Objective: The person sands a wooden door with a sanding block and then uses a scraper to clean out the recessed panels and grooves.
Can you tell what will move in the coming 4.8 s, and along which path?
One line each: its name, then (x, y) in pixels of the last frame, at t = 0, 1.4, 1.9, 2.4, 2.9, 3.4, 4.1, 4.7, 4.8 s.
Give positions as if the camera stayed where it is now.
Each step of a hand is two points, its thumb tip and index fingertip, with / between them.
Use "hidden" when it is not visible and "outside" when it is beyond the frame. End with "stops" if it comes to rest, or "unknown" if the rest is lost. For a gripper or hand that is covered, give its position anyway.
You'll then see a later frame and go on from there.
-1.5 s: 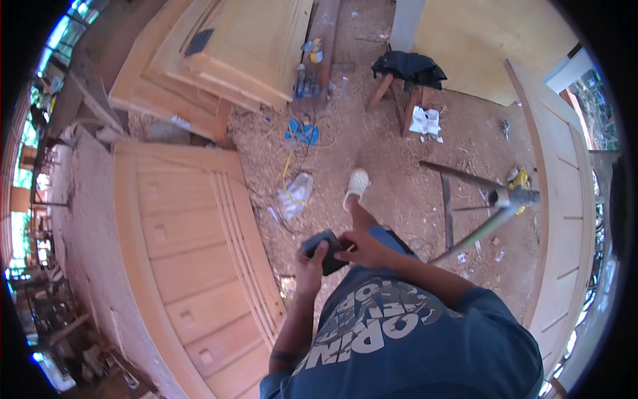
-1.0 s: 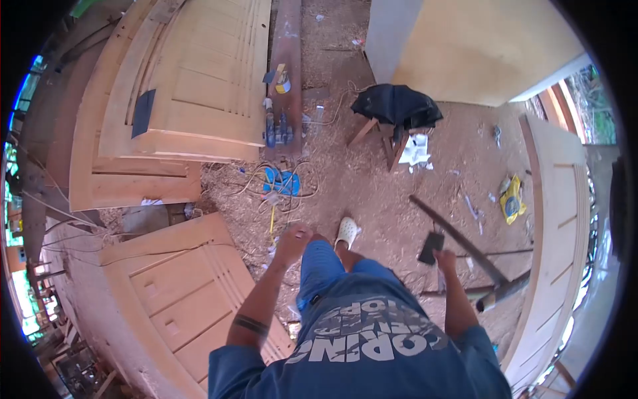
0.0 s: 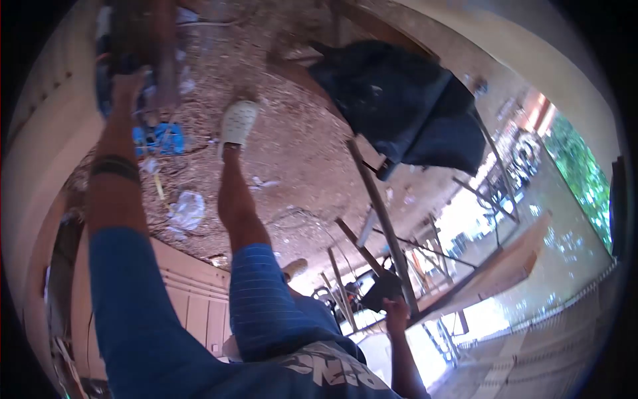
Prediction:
dark sanding block: (381, 292) (445, 342) (461, 330) (501, 306) (485, 307) (452, 318) (454, 315) (462, 314) (461, 312)
blue electric blower with white-tipped nozzle: (125, 88) (463, 388) (497, 360) (555, 333) (536, 326) (502, 339) (484, 349) (487, 368) (495, 367)
left hand: (147, 68)/(131, 76) outside/(474, 393) (496, 373)/(501, 359) (549, 355)/(551, 339) (534, 343)/(533, 330) (500, 347)/(498, 340) (482, 349)/(489, 342) (485, 365)/(491, 359) (494, 363)/(500, 358)
right hand: (382, 300)/(386, 304) (439, 344)/(437, 341) (457, 332)/(455, 331) (496, 307)/(496, 304) (481, 308)/(481, 305) (451, 319)/(446, 320) (451, 316)/(450, 314) (460, 315)/(456, 314) (459, 314)/(456, 312)

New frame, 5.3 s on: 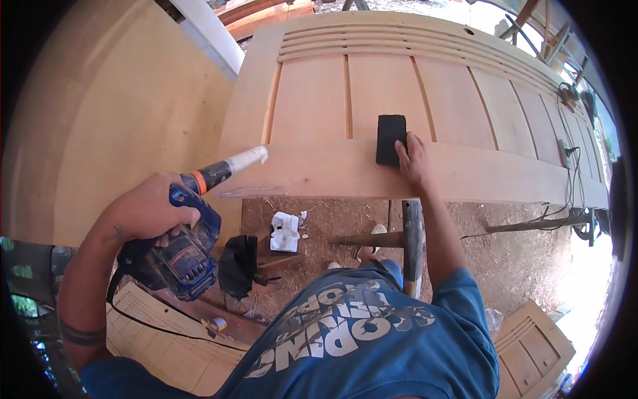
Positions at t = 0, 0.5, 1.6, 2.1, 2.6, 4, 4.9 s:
dark sanding block: (391, 140) (387, 166) (521, 159) (520, 168) (492, 280) (476, 270) (501, 259)
blue electric blower with white-tipped nozzle: (174, 239) (210, 283) (485, 94) (381, 76) (272, 94) stops
left hand: (193, 218)/(188, 208) (226, 314)/(214, 270) (504, 103)/(500, 96) (407, 71)/(404, 71) (278, 67)/(270, 62) (383, 242)/(384, 231) (527, 262)/(520, 252)
right hand: (398, 141)/(406, 145) (396, 176)/(404, 176) (532, 162)/(539, 164) (528, 171)/(527, 172) (497, 282)/(496, 278) (485, 285)/(482, 292) (539, 266)/(538, 271)

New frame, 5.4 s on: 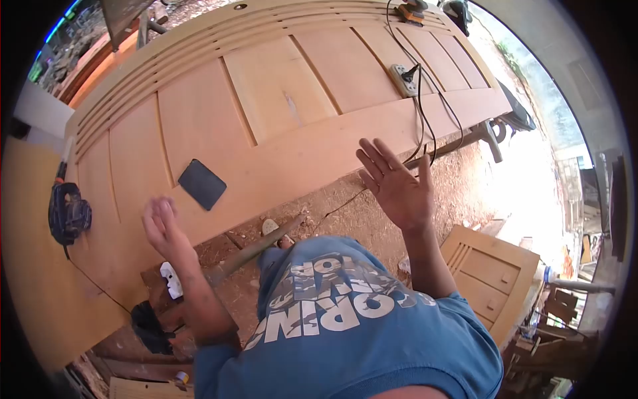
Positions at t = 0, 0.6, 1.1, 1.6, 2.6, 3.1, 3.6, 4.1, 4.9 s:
dark sanding block: (202, 185) (202, 185) (202, 185) (202, 185) (202, 185) (201, 181) (176, 179) (200, 177) (211, 166)
left hand: (163, 202)/(158, 198) (255, 235)/(253, 239) unknown
right hand: (426, 154)/(377, 142) (382, 223)/(363, 234) unknown

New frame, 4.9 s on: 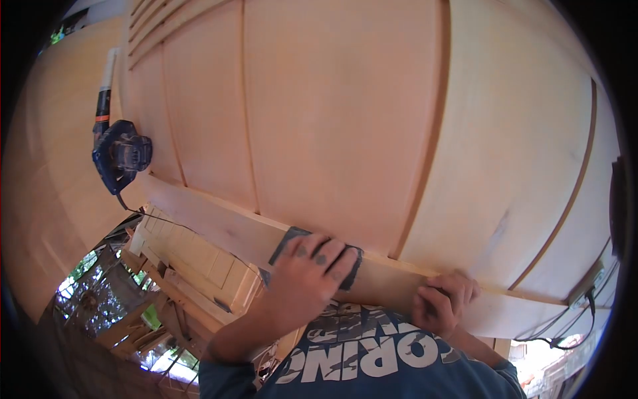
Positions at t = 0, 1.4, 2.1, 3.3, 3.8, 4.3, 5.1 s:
dark sanding block: (315, 257) (456, 301) (422, 295) (428, 295) (464, 301) (406, 286) (329, 267)
left hand: (327, 272)/(352, 252) (466, 307)/(488, 290) (420, 300)/(440, 274) (427, 302)/(449, 279) (471, 312)/(489, 290) (392, 287)/(417, 269) (324, 265)/(346, 247)
right hand: (418, 293)/(423, 293) (527, 300)/(538, 297) (529, 304)/(542, 301) stops

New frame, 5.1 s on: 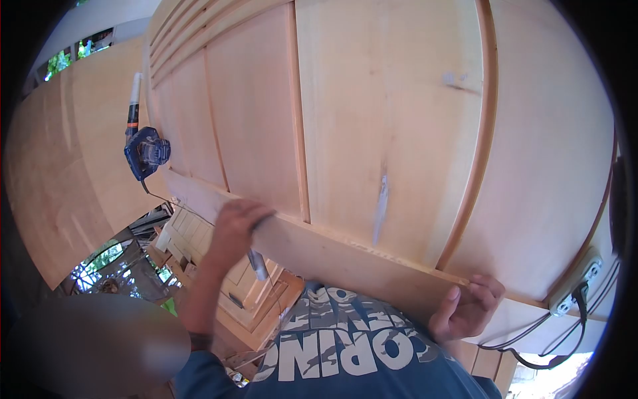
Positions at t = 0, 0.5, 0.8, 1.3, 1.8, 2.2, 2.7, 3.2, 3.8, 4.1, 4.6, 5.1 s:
dark sanding block: (249, 218) (255, 219) (203, 188) (265, 99) (272, 66) (269, 62) (279, 145) (268, 63) (278, 157) (281, 190) (287, 192) (281, 195)
left hand: (254, 223)/(268, 208) (256, 223)/(272, 209) (205, 197)/(221, 186) (268, 115)/(287, 119) (274, 87)/(284, 84) (273, 97)/(290, 99) (281, 168)/(295, 171) (273, 89)/(293, 89) (282, 167)/(296, 168) (281, 213)/(297, 216) (290, 223)/(299, 221) (284, 214)/(300, 214)
right hand: (455, 289)/(473, 286) (456, 288)/(474, 283) (463, 289)/(479, 286) (471, 273)/(488, 272) (531, 182)/(559, 189) (532, 183)/(558, 189) (534, 185)/(560, 191) (533, 188)/(559, 193) (533, 190)/(559, 195) (527, 196)/(554, 209) stops

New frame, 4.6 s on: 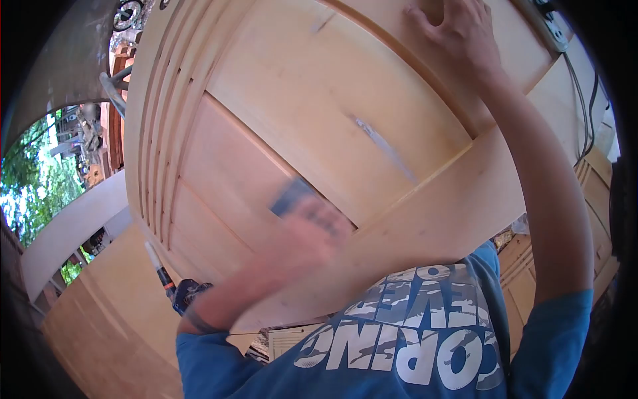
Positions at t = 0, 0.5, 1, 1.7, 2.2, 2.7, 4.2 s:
dark sanding block: (309, 214) (306, 219) (277, 191) (293, 204) (279, 195) (312, 220) (320, 309)
left hand: (335, 238)/(341, 230) (323, 235)/(335, 223) (302, 213)/(315, 201) (321, 235)/(332, 223) (308, 215)/(320, 205) (329, 239)/(343, 230) (320, 300)/(318, 287)
right hand: (422, 8)/outside (422, 8)/outside (420, 10)/outside (422, 9)/outside (420, 6)/outside (422, 8)/outside (397, 268)/(393, 263)

